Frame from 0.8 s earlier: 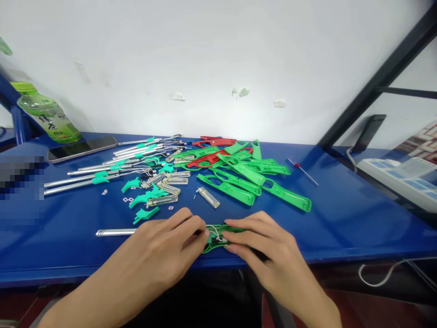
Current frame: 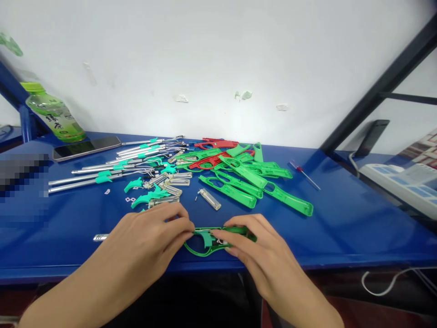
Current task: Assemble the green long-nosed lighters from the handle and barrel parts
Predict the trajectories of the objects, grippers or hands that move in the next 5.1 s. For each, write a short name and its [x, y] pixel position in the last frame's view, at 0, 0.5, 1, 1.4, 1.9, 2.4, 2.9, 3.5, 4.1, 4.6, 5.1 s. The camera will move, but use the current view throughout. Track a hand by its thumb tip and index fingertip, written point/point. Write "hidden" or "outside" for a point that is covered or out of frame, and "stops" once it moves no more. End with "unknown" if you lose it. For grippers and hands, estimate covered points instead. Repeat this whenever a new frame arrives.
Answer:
green lighter body with metal barrel: [208, 240] [203, 238] [181, 249] stops
clear lighter fuel tank: [210, 200] [210, 200] [210, 200] [204, 198] [203, 188] [190, 174] [176, 183] [171, 184] [167, 181] stops
small white plastic lever: [128, 200] [128, 200] [128, 200] [130, 200] [137, 195] [147, 187] [154, 182] [151, 179] [151, 178] [154, 179] [158, 183]
left hand: [188, 224]/[192, 237] [172, 212]/[181, 219] [118, 198]/[126, 200] [122, 199]/[125, 204] [118, 195]/[117, 206] [141, 187]/[144, 196] [152, 171]/[158, 180] [144, 174]/[150, 180] [147, 176]/[150, 189] [149, 170]/[154, 191] [155, 180]/[151, 198]
right hand: [235, 244]/[211, 233] [232, 244]/[217, 237] [216, 188]/[219, 193] [207, 198]/[210, 199] [207, 187]/[209, 194] [192, 176]/[186, 177] [173, 189]/[170, 192] [165, 188]/[158, 190] [172, 177]/[154, 184] [173, 169]/[159, 184] [170, 169]/[166, 193]

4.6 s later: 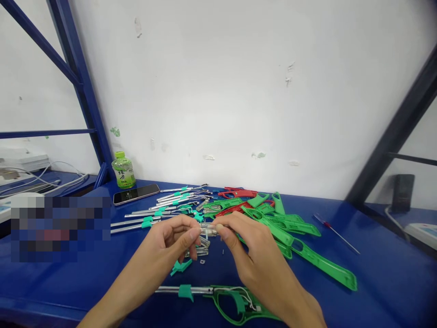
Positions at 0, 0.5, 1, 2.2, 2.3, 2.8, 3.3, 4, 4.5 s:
clear lighter fuel tank: [214, 231] [213, 234] [214, 235] [206, 235] [206, 235] [205, 236] [203, 236] [209, 240] [205, 245]
left hand: [205, 224]/[200, 240] [207, 233]/[197, 247] [208, 229]/[199, 247] [201, 224]/[187, 248] [199, 225]/[187, 248] [201, 225]/[189, 249] [200, 225]/[187, 246] [206, 230]/[194, 256] [205, 229]/[186, 258]
right hand: [220, 225]/[208, 236] [219, 225]/[214, 245] [220, 224]/[222, 249] [210, 229]/[211, 246] [209, 229]/[211, 246] [209, 230]/[209, 245] [208, 230]/[206, 242] [218, 230]/[218, 253] [212, 239]/[214, 265]

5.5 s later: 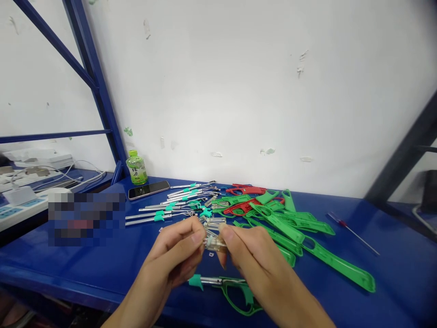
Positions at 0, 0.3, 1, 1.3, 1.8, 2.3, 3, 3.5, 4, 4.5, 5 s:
green lighter body with metal barrel: [235, 292] [235, 292] [235, 292] [235, 292] [235, 292] [250, 291] [251, 297] [253, 296] [253, 286] stops
clear lighter fuel tank: [216, 242] [218, 240] [217, 238] [217, 238] [252, 217] [277, 273] [273, 303] [275, 300] [281, 258] [267, 273] [264, 273]
small white plastic lever: [207, 238] [208, 237] [208, 235] [208, 235] [242, 213] [268, 267] [264, 302] [267, 298] [272, 251] [261, 272] [257, 272]
left hand: [209, 227]/[193, 260] [209, 224]/[202, 257] [209, 229]/[203, 267] [211, 231]/[202, 264] [214, 226]/[197, 263] [244, 275]/[253, 275] [242, 281]/[254, 289] [249, 273]/[251, 282] [248, 265]/[251, 278] stops
right hand: [220, 223]/[226, 272] [223, 218]/[224, 266] [219, 221]/[228, 264] [219, 222]/[234, 262] [260, 203]/[262, 241] [269, 283]/[271, 285] [267, 282]/[261, 297] [276, 279]/[274, 300] [279, 262]/[273, 263] [271, 265]/[281, 293] [268, 266]/[277, 294]

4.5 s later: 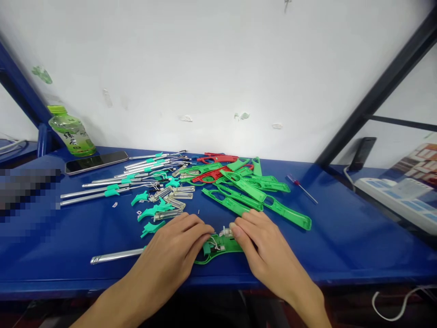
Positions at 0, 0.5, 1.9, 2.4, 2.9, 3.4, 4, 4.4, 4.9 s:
left hand: [209, 229]/[216, 235] [209, 231]/[214, 236] [209, 236]/[214, 239] [209, 234]/[216, 236] [210, 235]/[215, 242] [210, 235]/[216, 239] [201, 231]/[211, 231] [201, 241]/[206, 243] [199, 239]/[205, 247]
right hand: [232, 225]/[238, 246] [229, 227]/[235, 248] [226, 230]/[227, 247] [228, 229]/[233, 248] [228, 230]/[234, 250] [228, 230]/[233, 249] [225, 234]/[225, 237] [224, 233]/[221, 236] [225, 236]/[220, 235]

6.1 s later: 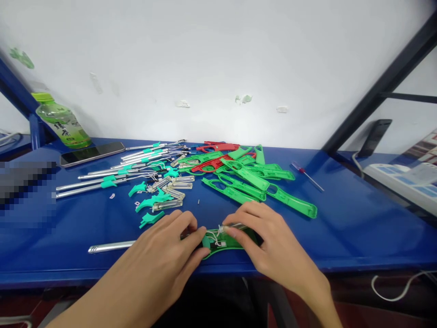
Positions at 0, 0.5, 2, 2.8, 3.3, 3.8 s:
left hand: [204, 243]/[201, 249] [205, 241]/[205, 247] [200, 238]/[215, 249] [204, 239]/[221, 243] [202, 240]/[218, 245] [195, 239]/[218, 243]
right hand: [227, 226]/[222, 231] [226, 233]/[222, 235] [342, 188]/[325, 184] [285, 202]/[284, 193] [285, 201]/[284, 192] [251, 181]/[247, 175]

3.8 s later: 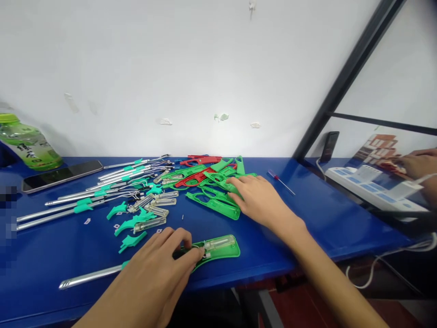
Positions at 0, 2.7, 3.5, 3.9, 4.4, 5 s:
green handle cover half: [226, 183] [207, 253] [213, 249] [217, 242] [218, 250] [217, 248]
left hand: [180, 257]/[203, 258] [142, 264]/[176, 260] [152, 259]/[188, 253] [150, 233]/[167, 228] [162, 246]/[188, 241] [170, 244]/[188, 238]
right hand: [232, 192]/[229, 186] [215, 255]/[201, 241] [221, 251]/[215, 251] [227, 245]/[221, 245] [226, 251]/[217, 248] [224, 253]/[219, 246]

